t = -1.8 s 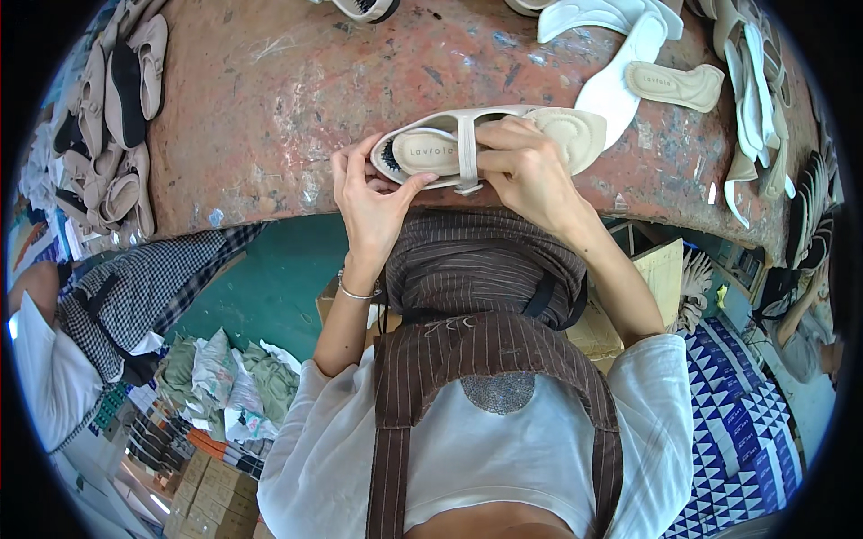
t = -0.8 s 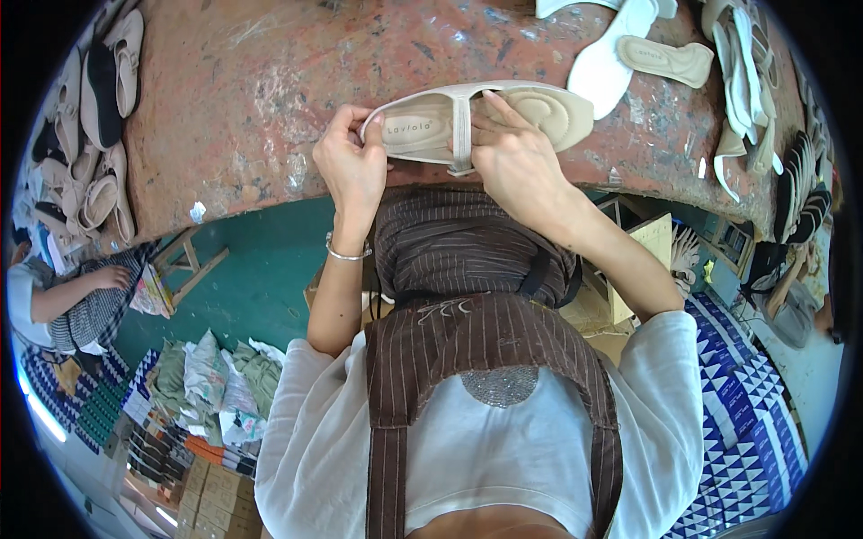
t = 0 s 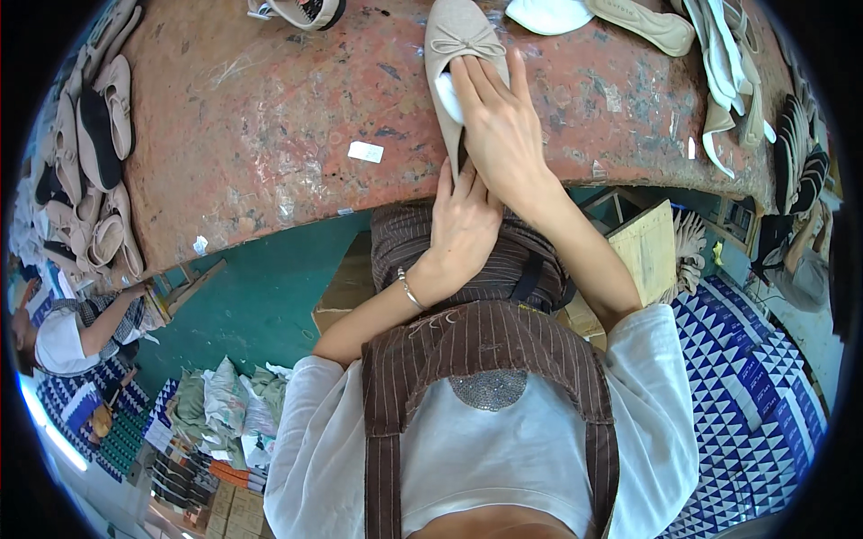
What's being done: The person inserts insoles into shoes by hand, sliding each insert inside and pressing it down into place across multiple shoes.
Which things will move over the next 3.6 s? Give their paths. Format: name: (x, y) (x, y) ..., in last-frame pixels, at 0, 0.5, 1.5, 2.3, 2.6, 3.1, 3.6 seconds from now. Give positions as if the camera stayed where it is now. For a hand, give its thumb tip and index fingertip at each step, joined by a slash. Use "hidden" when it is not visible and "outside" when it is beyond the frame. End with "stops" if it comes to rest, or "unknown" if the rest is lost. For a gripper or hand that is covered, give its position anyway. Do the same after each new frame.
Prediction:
beige strap shoe with bow: (465, 84) (475, 86) (273, 126) (148, 127) stops
beige strap shoe with bow: outside outside outside outside (405, 136) (402, 144) (411, 148)
beige and white insole: (456, 97) (468, 78) hidden hidden hidden hidden hidden
beige and white insole: (643, 23) (643, 23) (661, 10) (722, 103) (544, 113) (419, 131) (405, 139)
left hand: (494, 205)/(496, 170) (498, 203)/(497, 167) (309, 228)/(298, 217) (418, 70)/(412, 55) (358, 177)/(344, 155) (375, 180)/(318, 145) (332, 142)/(329, 146)
right hand: (474, 117)/(466, 76) (477, 115)/(473, 74) (633, 49)/(629, 7) (729, 89)/(693, 77) (547, 146)/(530, 111) (420, 161)/(403, 156) (406, 168)/(377, 152)

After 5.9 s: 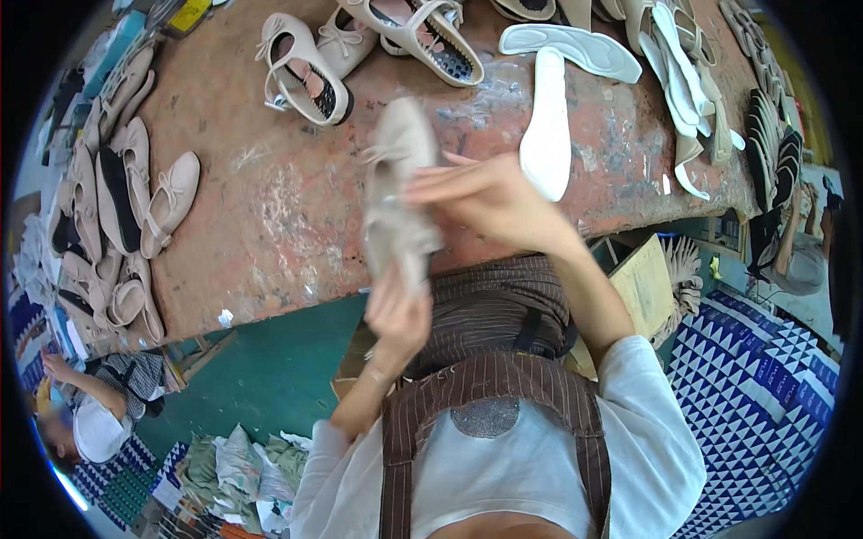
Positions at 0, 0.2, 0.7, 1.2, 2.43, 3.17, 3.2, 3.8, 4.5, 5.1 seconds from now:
beige strap shoe with bow: (401, 195) (236, 209) (133, 213) stops
beige strap shoe with bow: (421, 34) (421, 34) (421, 34) (440, 211) (423, 225) (448, 180) (447, 176) (448, 164) (443, 164) (150, 214)
beige and white insole: (546, 124) (544, 125) (590, 171) (540, 186) (447, 217) (456, 199) (457, 207) hidden hidden hidden
beige and white insole: (572, 47) (572, 47) (572, 47) (572, 47) (572, 47) (572, 47) (572, 47) (572, 47) (572, 47) (551, 46)
left hand: (423, 282)/(407, 258) (226, 292)/(213, 279) (266, 92)/(230, 92) (371, 192)/(376, 160) (353, 222)/(354, 222) (482, 273)/(464, 253) (488, 275)/(473, 248) (483, 264)/(476, 233) (474, 258)/(468, 232) (432, 27)/(394, 10)
right hand: (465, 170)/(441, 156) (554, 106)/(575, 95) (617, 146)/(591, 130) (576, 213)/(565, 188) (410, 252)/(381, 243) (468, 186)/(464, 166) (472, 211)/(470, 196) (456, 184)/(448, 146) (439, 160)/(438, 163) (589, 79)/(587, 56)

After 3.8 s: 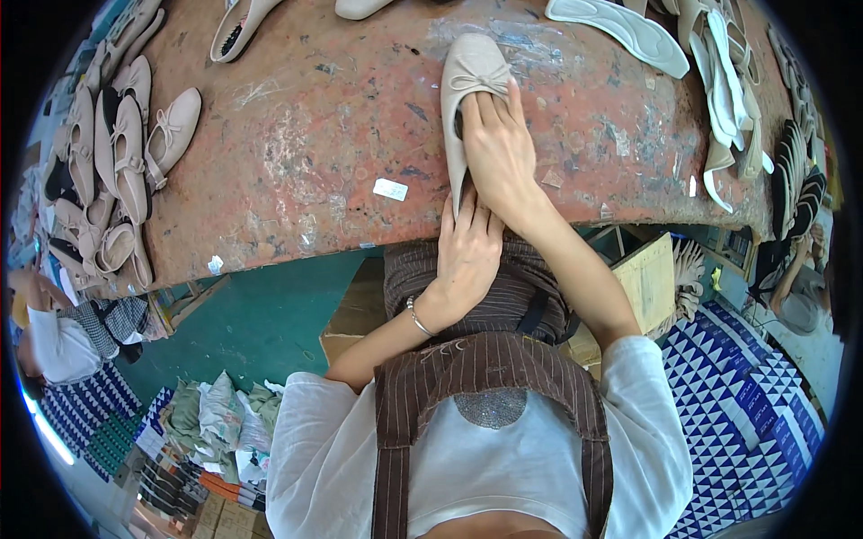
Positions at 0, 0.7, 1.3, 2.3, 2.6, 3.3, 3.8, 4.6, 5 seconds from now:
beige strap shoe with bow: (475, 121) (466, 122) (145, 153) stops
beige strap shoe with bow: outside outside outside (446, 166) (440, 165) (442, 174) (475, 139) (472, 112) (459, 106)
beige and white insole: (620, 30) (620, 30) (602, 22) (512, 155) (466, 160) (471, 170) (475, 117) hidden hidden
left hand: (496, 232)/(493, 199) (487, 225)/(484, 197) outside (404, 193)/(354, 164) (414, 200)/(360, 163) (366, 161)/(366, 165) (477, 215)/(456, 218) (498, 219)/(497, 185) (494, 215)/(491, 186)
right hand: (480, 144)/(476, 102) (464, 116)/(463, 119) (634, 63)/(636, 40) (494, 176)/(471, 167) (447, 182)/(430, 177) (451, 200)/(429, 179) (496, 89)/(517, 43) (478, 132)/(466, 91) (457, 120)/(457, 97)

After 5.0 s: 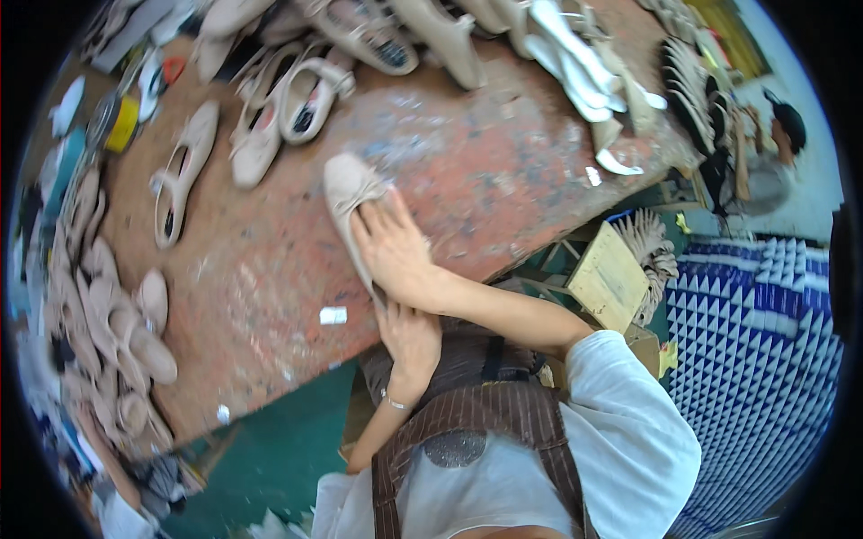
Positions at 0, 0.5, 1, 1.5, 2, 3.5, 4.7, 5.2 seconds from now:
beige strap shoe with bow: (361, 222) (153, 317) (126, 366) stops
beige strap shoe with bow: (442, 38) (442, 38) (432, 18) (387, 175) (387, 175) (378, 273) (397, 226) (398, 224)
beige and white insole: (564, 40) (585, 37) (632, 56) (510, 191) (559, 217) (380, 266) (388, 247) hidden
left hand: (428, 298)/(415, 276) (217, 362)/(192, 354) (462, 65)/(409, 28) (479, 286)/(478, 240) (446, 254)/(437, 232) (318, 292)/(311, 293) (443, 312)/(430, 280) (443, 311)/(433, 282)
right hand: (363, 236)/(357, 215) (553, 72)/(551, 52) (633, 53)/(608, 37) (516, 152)/(454, 141) (584, 157)/(543, 140) (371, 289)/(349, 282) (405, 255)/(396, 237) (398, 248)/(382, 212)

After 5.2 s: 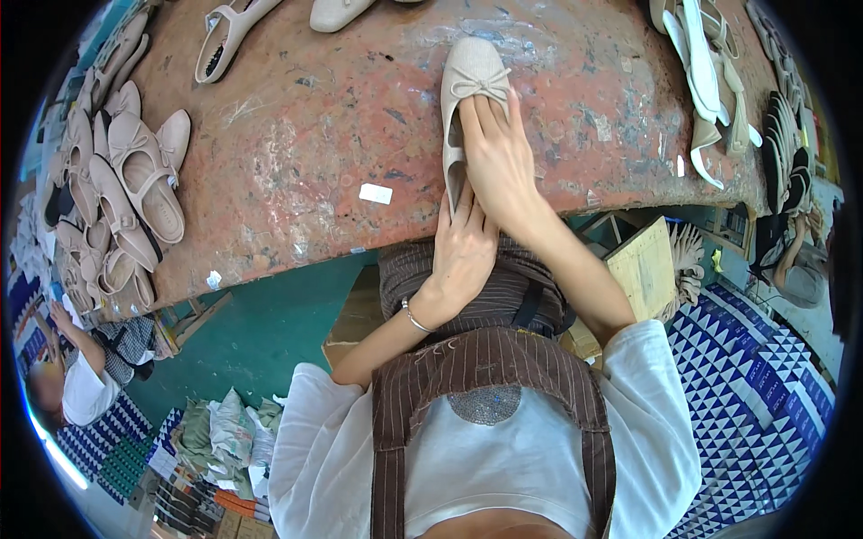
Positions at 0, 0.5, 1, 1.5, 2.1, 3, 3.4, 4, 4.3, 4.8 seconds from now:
beige strap shoe with bow: (475, 124) (446, 116) (125, 168) (166, 148) stops
beige strap shoe with bow: hidden outside outside outside (423, 155) (417, 158) (422, 161) (441, 106) stops
beige and white insole: hidden (708, 66) (698, 25) (673, 52) (551, 152) (436, 153) (434, 157) (446, 140) (426, 110) (440, 98)
left hand: (492, 231)/(493, 197) (485, 220)/(480, 195) (169, 178)/(136, 179) outside (376, 180)/(329, 163) (359, 164)/(352, 167) (350, 159)/(350, 165) (485, 217)/(471, 193) (483, 212)/(474, 174) (485, 215)/(479, 177)
right hand: (474, 146)/(469, 103) (455, 132)/(458, 120) (680, 43)/(695, 50) (672, 59)/(684, 69) (538, 171)/(519, 142) (432, 180)/(412, 172) (443, 189)/(417, 177) (464, 147)/(450, 105) (446, 129)/(432, 88) (449, 133)/(444, 92)

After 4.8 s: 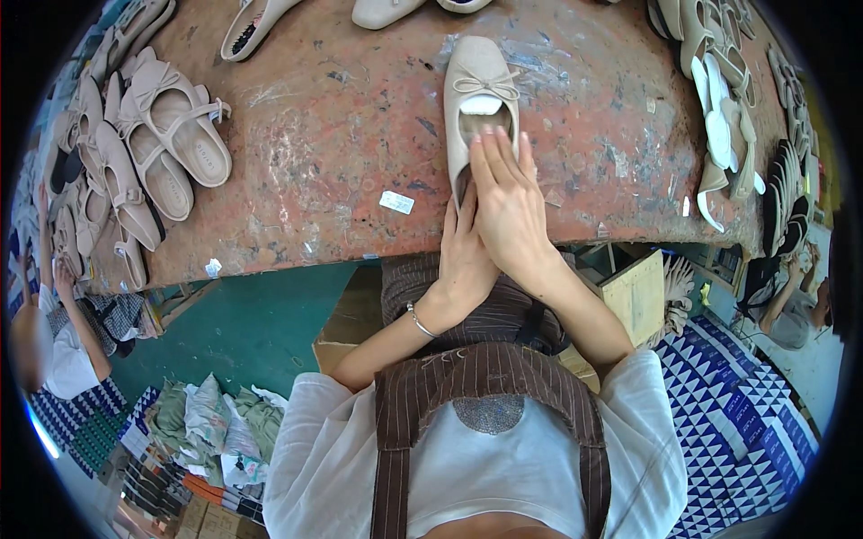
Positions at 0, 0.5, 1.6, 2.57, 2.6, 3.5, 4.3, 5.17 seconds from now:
beige strap shoe with bow: (480, 121) (448, 115) (182, 122) stops
beige strap shoe with bow: outside outside (503, 57) (431, 174) (429, 173) (428, 178) (465, 134) (464, 118)
beige and white insole: (481, 119) hidden (194, 145) stops
beige and white insole: hidden (730, 119) (672, 151) (465, 166) (462, 165) (452, 170) (469, 163) hidden
left hand: (498, 234)/(497, 197) (480, 226)/(475, 204) (451, 117)/(458, 103) (397, 199)/(340, 168) (398, 199)/(341, 168) (353, 171)/(354, 175) (494, 241)/(488, 198) (481, 233)/(480, 203)
right hand: (478, 151)/(478, 110) (461, 120)/(451, 110) (670, 137)/(646, 111) (463, 182)/(438, 172) (457, 183)/(432, 172) (439, 203)/(411, 191) (478, 172)/(474, 153) (448, 136)/(448, 106)

